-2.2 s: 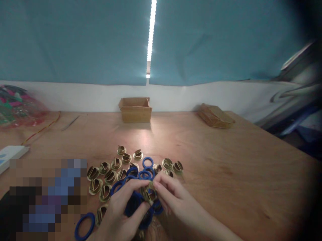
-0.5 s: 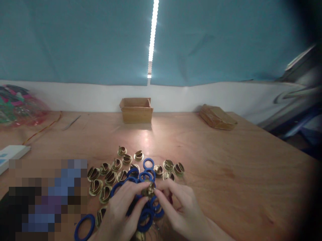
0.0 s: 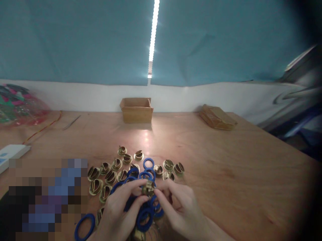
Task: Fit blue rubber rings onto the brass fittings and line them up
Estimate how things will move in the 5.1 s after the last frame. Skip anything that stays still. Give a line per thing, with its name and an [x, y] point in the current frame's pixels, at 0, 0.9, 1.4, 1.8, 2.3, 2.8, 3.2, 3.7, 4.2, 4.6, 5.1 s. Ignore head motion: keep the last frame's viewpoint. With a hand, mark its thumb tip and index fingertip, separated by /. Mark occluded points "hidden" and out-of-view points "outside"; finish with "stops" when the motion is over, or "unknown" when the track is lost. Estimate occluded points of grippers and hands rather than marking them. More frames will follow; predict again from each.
brass fitting: [148, 189] [149, 191] [149, 187] [148, 189] [145, 186] [143, 185] [142, 183] [148, 188] [155, 198] [157, 204] [157, 202]
blue rubber ring: hidden hidden hidden hidden hidden hidden [154, 172] [171, 182] [160, 201] [159, 205] [156, 202]
left hand: [142, 193]/[146, 183] [138, 192]/[147, 189] [141, 192]/[143, 182] [146, 196]/[149, 177] [144, 196]/[139, 180] [144, 193]/[138, 178] [142, 191]/[136, 177] [144, 195]/[145, 182] [153, 210]/[151, 189] [157, 209]/[160, 189] [154, 203]/[159, 185]
right hand: [158, 190]/[158, 201] [158, 189]/[156, 197] [160, 189]/[157, 196] [157, 191]/[156, 200] [157, 184]/[157, 187] [150, 194]/[152, 198] [163, 177]/[159, 183] [172, 164]/[167, 177] [163, 184]/[157, 191] [157, 186]/[160, 192] [159, 187]/[156, 190]

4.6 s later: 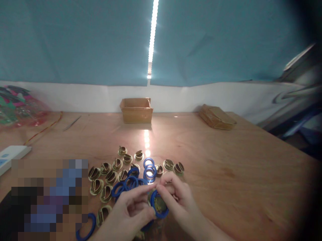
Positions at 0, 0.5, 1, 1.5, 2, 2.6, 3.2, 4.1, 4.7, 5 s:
brass fitting: [157, 203] [157, 201] [157, 201] [157, 201] [155, 205] [150, 192] [149, 192] [140, 181] [141, 181] [142, 184]
blue rubber ring: [159, 204] [157, 201] [156, 200] [156, 200] [154, 203] [150, 191] [149, 189] [140, 183] stops
left hand: [157, 208]/[160, 188] [154, 202]/[159, 185] [152, 200]/[158, 184] [151, 201]/[157, 182] [149, 203]/[157, 186] [144, 188]/[150, 176] [149, 196]/[151, 179] [143, 184]/[141, 174] [142, 184]/[141, 176] [145, 189]/[142, 175]
right hand: [157, 186]/[160, 192] [160, 187]/[157, 189] [159, 184]/[164, 199] [160, 186]/[159, 199] [158, 189]/[155, 198] [158, 185]/[156, 196] [157, 191]/[154, 196] [158, 195]/[156, 194] [157, 218]/[157, 212] [159, 205]/[161, 209]

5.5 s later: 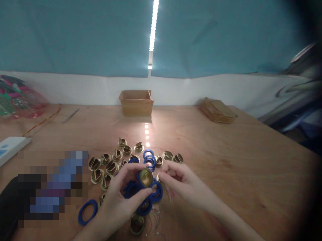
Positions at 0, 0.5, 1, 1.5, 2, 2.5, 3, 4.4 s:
brass fitting: [146, 178] [149, 185] [150, 185] [150, 188] [151, 188] [153, 185] [154, 181] [153, 187]
blue rubber ring: [145, 179] [148, 186] [148, 186] [149, 189] [149, 191] hidden hidden hidden
thin clear ring: [160, 182] [156, 182] [156, 183] [154, 187] hidden hidden hidden hidden
left hand: [150, 188]/[147, 169] [151, 194]/[148, 173] [151, 196]/[149, 174] [152, 196]/[150, 177] [146, 195]/[151, 184] [141, 193]/[152, 189] [141, 194]/[154, 192] [144, 192]/[151, 184]
right hand: [157, 174]/[165, 183] [158, 174]/[159, 184] [156, 176]/[159, 185] [154, 189]/[159, 187] [155, 194]/[156, 196] [154, 191]/[151, 192] [157, 190]/[150, 194] [152, 183]/[156, 178]

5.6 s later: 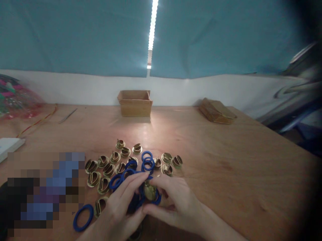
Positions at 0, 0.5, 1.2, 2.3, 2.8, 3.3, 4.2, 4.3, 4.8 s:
brass fitting: [150, 191] [178, 165] hidden hidden [191, 178] stops
blue rubber ring: [149, 192] [176, 168] [196, 178] hidden [191, 180] stops
brass fitting: hidden [162, 183] [162, 183] [159, 172] [157, 180] [144, 184] [151, 181] [149, 183] [148, 177]
blue rubber ring: hidden hidden hidden [130, 179] [144, 185] [148, 183] [151, 181] [149, 181] [148, 176]
left hand: [143, 196]/[149, 176] [140, 184]/[144, 173] [130, 170]/[129, 164] [137, 178]/[131, 171] [150, 193]/[150, 173] [150, 191]/[150, 173] [146, 182]/[152, 174] [145, 182]/[150, 176] [146, 178]/[146, 172]
right hand: [145, 208]/[147, 186] [181, 160]/[185, 171] [199, 163]/[199, 167] [158, 179]/[153, 166] [158, 187]/[148, 173] [150, 199]/[145, 175] [156, 180]/[148, 170] [155, 182]/[146, 172] [154, 183]/[145, 168]

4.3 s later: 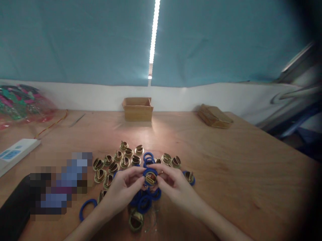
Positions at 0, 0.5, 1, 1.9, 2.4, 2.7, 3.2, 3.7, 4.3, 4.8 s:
brass fitting: [150, 178] [149, 173] [149, 174] [149, 179] [137, 165] stops
blue rubber ring: [150, 177] [149, 172] [149, 173] [149, 175] [137, 169] stops
left hand: [147, 177]/[151, 172] [147, 173]/[147, 169] [149, 177]/[148, 168] [147, 175]/[148, 172] [140, 170]/[136, 162] [141, 171]/[137, 165] [140, 171]/[135, 167] stops
right hand: [156, 177]/[147, 169] [154, 178]/[147, 165] [154, 180]/[147, 166] [156, 177]/[151, 173] [156, 198]/[158, 198] outside/[154, 209] [152, 234]/[150, 213] [152, 231]/[153, 211] [152, 216]/[150, 211] [149, 214]/[148, 210]

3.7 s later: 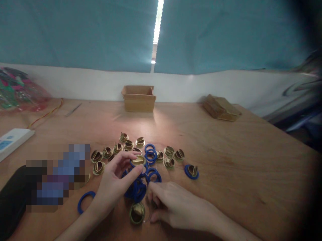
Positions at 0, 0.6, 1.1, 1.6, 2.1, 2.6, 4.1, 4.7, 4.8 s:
brass fitting: [138, 161] [139, 161] [138, 161] [138, 162] [138, 162] [138, 162] [148, 177] [150, 186] [150, 186]
blue rubber ring: [138, 165] [139, 165] [138, 165] [138, 166] [138, 166] [138, 166] [146, 177] [151, 186] [151, 186]
thin clear ring: hidden hidden hidden hidden hidden [149, 202] [164, 174] [159, 180] [157, 182]
left hand: [141, 165]/[137, 161] [142, 166]/[136, 162] [142, 167]/[136, 163] [141, 167]/[135, 163] [141, 167]/[136, 162] [141, 167]/[136, 162] [149, 186]/[143, 170] [154, 194]/[152, 180] [154, 193]/[151, 181]
right hand: [154, 225]/[155, 206] [154, 210]/[151, 206] [151, 208]/[150, 204] [148, 201]/[148, 200] [151, 194]/[148, 195] [148, 214]/[152, 203] [163, 172]/[164, 180] [159, 174]/[161, 184] [158, 174]/[160, 184]

